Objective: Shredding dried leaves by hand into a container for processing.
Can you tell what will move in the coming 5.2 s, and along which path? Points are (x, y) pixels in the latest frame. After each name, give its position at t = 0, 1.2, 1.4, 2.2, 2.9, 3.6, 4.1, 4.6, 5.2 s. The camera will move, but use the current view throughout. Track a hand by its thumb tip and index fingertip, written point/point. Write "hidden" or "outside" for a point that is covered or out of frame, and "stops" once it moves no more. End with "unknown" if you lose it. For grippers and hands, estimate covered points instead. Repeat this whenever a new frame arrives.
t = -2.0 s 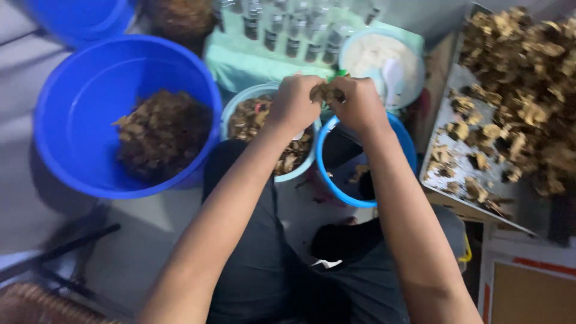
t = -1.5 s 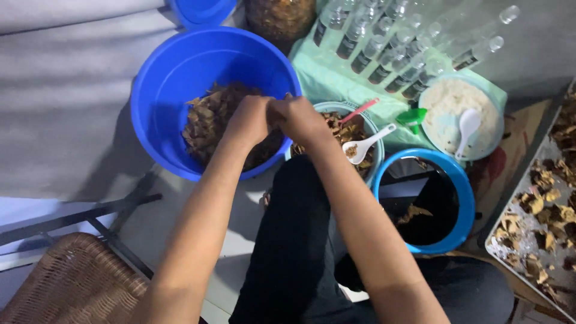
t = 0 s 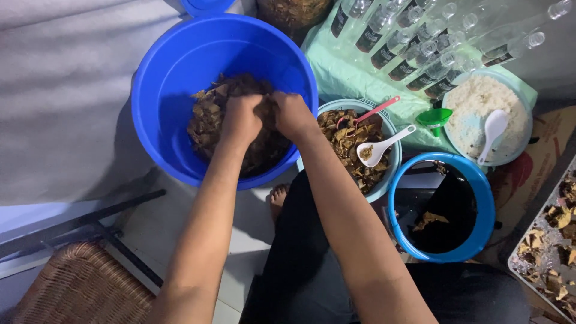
handful of dried leaves: (267, 108) (270, 101) (273, 103) (270, 113) (262, 114) (256, 116) (259, 117) (258, 111) (260, 112)
left hand: (255, 111)/(267, 109) (271, 113)/(267, 96) (275, 120)/(271, 97) (258, 115)/(264, 118) (247, 116)/(253, 120) (240, 118)/(246, 120) (247, 123)/(253, 121) (244, 116)/(251, 110) (245, 118)/(251, 110)
right hand: (276, 106)/(271, 105) (272, 103)/(270, 93) (279, 103)/(276, 96) (277, 112)/(272, 107) (271, 113)/(268, 110) (272, 116)/(267, 117) (275, 117)/(269, 117) (276, 113)/(268, 111) (276, 113)/(268, 105)

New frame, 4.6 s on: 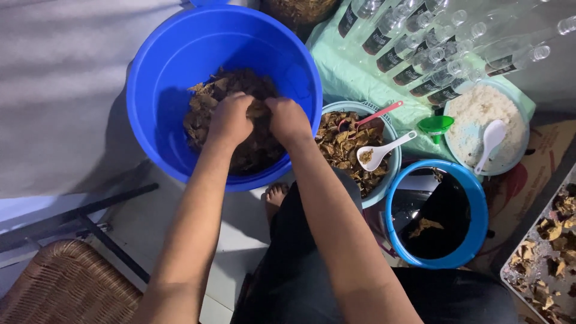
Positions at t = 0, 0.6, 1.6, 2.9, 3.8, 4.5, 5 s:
left hand: (244, 115)/(252, 109) (245, 116)/(252, 108) (252, 110)/(254, 99) (248, 109)/(245, 115) (249, 112)/(246, 118) (257, 112)/(248, 114) (250, 114)/(247, 110)
right hand: (277, 113)/(269, 110) (278, 113)/(269, 104) (277, 114)/(271, 98) (276, 103)/(276, 100) (280, 109)/(276, 106) (283, 108)/(281, 105) (293, 114)/(295, 113)

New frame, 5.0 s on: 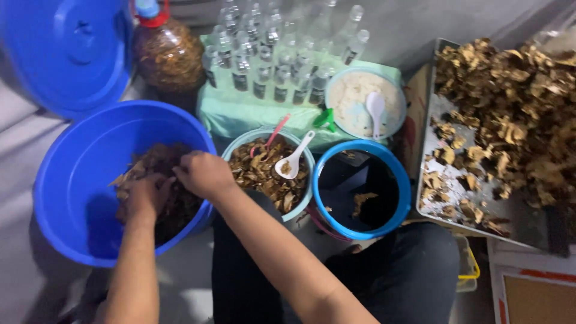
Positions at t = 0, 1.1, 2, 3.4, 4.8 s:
handful of dried leaves: (437, 183) (437, 183) (470, 162) (456, 161) (448, 181)
left hand: (169, 182)/(167, 180) (348, 136)/(340, 141) (472, 161)/(473, 156) (451, 165)/(452, 155) (442, 184)/(449, 174)
right hand: (184, 169)/(188, 167) (448, 174)/(456, 158) (475, 171)/(480, 155) (461, 172)/(463, 145) (456, 187)/(455, 174)

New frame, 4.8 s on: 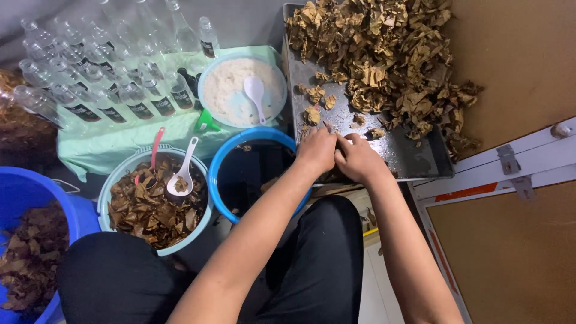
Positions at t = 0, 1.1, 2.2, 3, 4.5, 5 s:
handful of dried leaves: (336, 147) (326, 131) outside outside (7, 247) (11, 246)
left hand: (327, 154)/(332, 140) (312, 124)/(316, 131) outside outside (26, 249)/(18, 242) (21, 248)/(17, 243)
right hand: (336, 154)/(337, 138) (330, 142)/(325, 130) outside (12, 246)/outside (48, 229)/(44, 225) (48, 226)/(49, 223)

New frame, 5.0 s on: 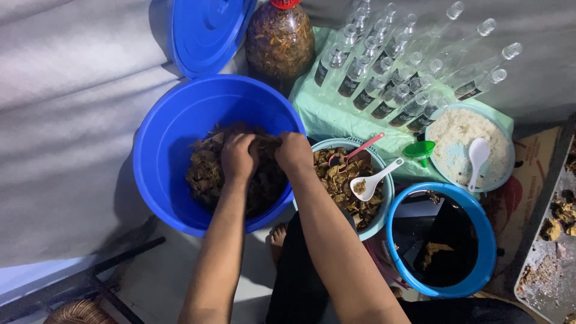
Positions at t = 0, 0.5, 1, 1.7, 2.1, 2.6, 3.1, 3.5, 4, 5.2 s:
handful of dried leaves: (558, 220) (558, 220) (558, 220) (558, 220) (558, 220) (558, 220) (558, 220) (558, 220) (566, 211) (560, 211)
left hand: (254, 145)/(255, 141) (252, 142)/(252, 137) (259, 147)/(259, 144) (258, 148)/(258, 144) (250, 149)/(245, 150) (266, 130)/(262, 140) (443, 163)/(434, 162) (548, 226)/(569, 206) (549, 214)/(572, 195) (556, 204)/(569, 201)
right hand: (284, 145)/(281, 142) (287, 142)/(286, 140) (274, 148)/(276, 139) (277, 145)/(274, 139) (278, 165)/(278, 157) (334, 189)/(333, 181) (498, 224)/(501, 221) (569, 248)/outside (541, 223)/(571, 199) (557, 217)/(553, 211)

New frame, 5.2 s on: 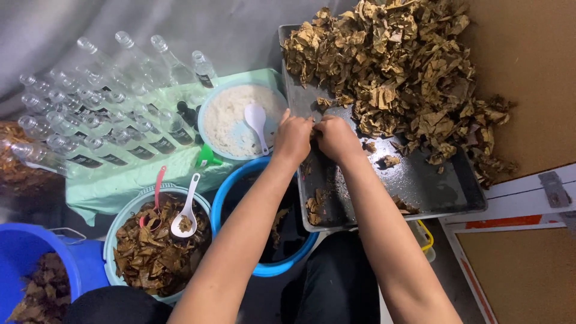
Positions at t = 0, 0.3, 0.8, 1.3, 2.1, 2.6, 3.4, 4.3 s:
handful of dried leaves: (314, 132) (301, 134) (211, 167) (80, 248) (4, 313) (32, 303) (38, 303) (46, 302)
left hand: (304, 132)/(309, 122) (288, 135)/(293, 137) (198, 170)/(207, 174) (77, 253)/(86, 248) outside (22, 313)/(11, 305) (34, 307)/(24, 305) (46, 302)/(36, 305)
right hand: (319, 136)/(316, 132) (307, 136)/(303, 137) (222, 164)/(220, 166) (97, 246)/(94, 246) (26, 302)/(34, 294) (52, 298)/(48, 286) (45, 293)/(46, 289) (63, 294)/(44, 286)

